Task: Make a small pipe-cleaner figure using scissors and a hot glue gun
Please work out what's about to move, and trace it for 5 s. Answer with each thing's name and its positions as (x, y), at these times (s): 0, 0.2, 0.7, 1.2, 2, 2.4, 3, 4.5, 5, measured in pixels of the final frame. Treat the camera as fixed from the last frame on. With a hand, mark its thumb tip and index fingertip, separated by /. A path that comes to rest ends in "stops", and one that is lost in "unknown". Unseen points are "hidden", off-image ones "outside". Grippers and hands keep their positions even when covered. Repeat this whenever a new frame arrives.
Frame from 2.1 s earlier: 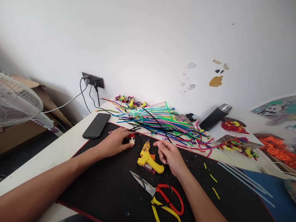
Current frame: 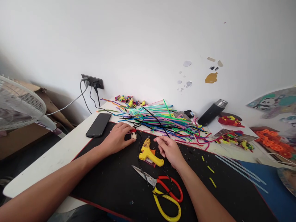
small pipe-cleaner figure with red cap: (134, 134) (134, 136) (134, 138) (133, 149) stops
left hand: (136, 139)/(135, 131) (135, 140)/(135, 133) (136, 143)/(136, 135) (134, 155)/(134, 146) (126, 135)/(124, 135) (126, 134)/(123, 136) (135, 124)/(135, 126) (122, 104)/(120, 105) unknown

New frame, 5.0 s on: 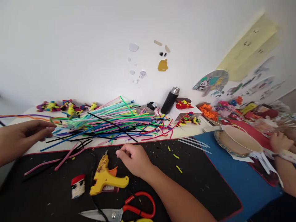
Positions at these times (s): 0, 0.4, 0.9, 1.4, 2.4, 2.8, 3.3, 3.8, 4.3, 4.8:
short pale pink pipe cleaner: hidden hidden hidden hidden hidden (115, 143) (114, 147) (108, 148) (109, 147) (102, 150)
right hand: (116, 153)/(118, 158) (112, 155)/(116, 160) (110, 157)/(115, 160) (112, 157)/(113, 159) (111, 160)/(114, 161) (121, 143)/(120, 150) (123, 143)/(122, 148) (120, 147)/(119, 150) (121, 145)/(119, 148) (109, 160)/(109, 164)

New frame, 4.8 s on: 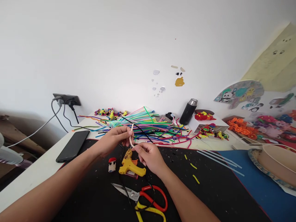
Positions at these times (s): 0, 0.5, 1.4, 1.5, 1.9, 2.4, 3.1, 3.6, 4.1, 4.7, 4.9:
scissors with red and yellow handles: (138, 197) (138, 197) (138, 197) (138, 197) (138, 197) (138, 197) (141, 199) (155, 193) (178, 178) (152, 176) (143, 160)
short pale pink pipe cleaner: (131, 138) (134, 147) (134, 145) (135, 144) (136, 146) (134, 147) (148, 189) (148, 189) (147, 182) (145, 170) (140, 150)
left hand: (135, 132)/(131, 141) (139, 147)/(134, 153) (138, 145)/(133, 151) (139, 144)/(133, 150) (138, 149)/(135, 152) (134, 151)/(130, 155) (146, 187)/(144, 194) (144, 185)/(142, 191) unknown
right hand: (134, 145)/(133, 151) (141, 139)/(140, 144) (139, 141)/(140, 147) (138, 142)/(139, 147) (136, 146)/(137, 151) (135, 144)/(137, 150) (157, 192)/(154, 184) (173, 185)/(172, 185) (197, 182)/(201, 184) (163, 179)/(168, 178) (164, 168)/(157, 163)

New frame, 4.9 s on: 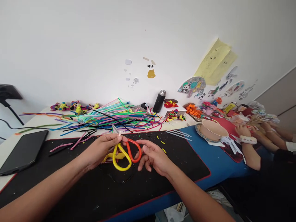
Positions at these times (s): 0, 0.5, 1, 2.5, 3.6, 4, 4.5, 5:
scissors with red and yellow handles: (122, 144) (121, 138) (123, 141) (114, 131) (125, 131) (123, 132) (122, 134) (120, 137)
short pale pink pipe cleaner: (118, 137) (116, 131) (119, 133) (111, 124) (101, 115) (102, 116) (105, 118) (104, 119)
left hand: (126, 138)/(126, 142) (124, 135)/(122, 137) (126, 136)/(125, 139) (117, 125)/(119, 129) (106, 115)/(108, 121) (103, 117)/(101, 125) (104, 119)/(95, 129) (104, 120)/(101, 129)
right hand: (141, 146)/(135, 145) (142, 127)/(138, 131) (158, 137)/(152, 142) (119, 134)/(113, 130) (127, 128)/(117, 132) (128, 131)/(115, 132) (116, 138)/(115, 138) (112, 142)/(114, 141)

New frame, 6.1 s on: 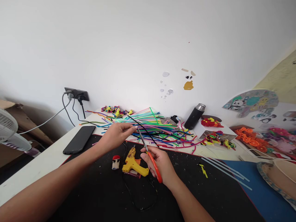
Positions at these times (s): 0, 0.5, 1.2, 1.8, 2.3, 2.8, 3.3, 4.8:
scissors with red and yellow handles: (148, 151) (147, 151) (148, 150) (145, 155) (149, 152) (153, 148) (148, 153) (152, 151)
short pale pink pipe cleaner: (136, 127) (136, 127) (126, 123) (144, 131) (139, 125) (142, 124) (140, 126) (141, 122)
left hand: (137, 128)/(132, 136) (138, 128)/(129, 136) (133, 125)/(132, 127) (147, 132)/(143, 134) (148, 126)/(141, 128) (143, 128)/(139, 131) (148, 126)/(142, 126) (141, 121)/(134, 129)
right hand: (140, 154)/(139, 152) (139, 154)/(140, 153) (139, 153)/(141, 155) (138, 159)/(139, 160) (140, 155)/(141, 154) (147, 148)/(145, 151) (138, 158)/(140, 155) (144, 153)/(142, 153)

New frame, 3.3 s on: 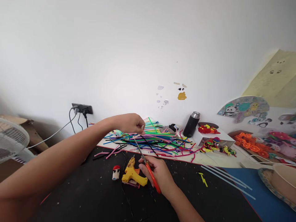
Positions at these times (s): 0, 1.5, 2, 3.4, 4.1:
left hand: (144, 135)/(139, 135) (137, 131)/(132, 138) (134, 136)/(137, 132) (133, 137)/(134, 136) (134, 137)/(130, 139)
right hand: (136, 166)/(138, 164) (141, 161)/(140, 161) (139, 162)/(139, 163) (140, 162)/(139, 164) (136, 165)/(138, 166)

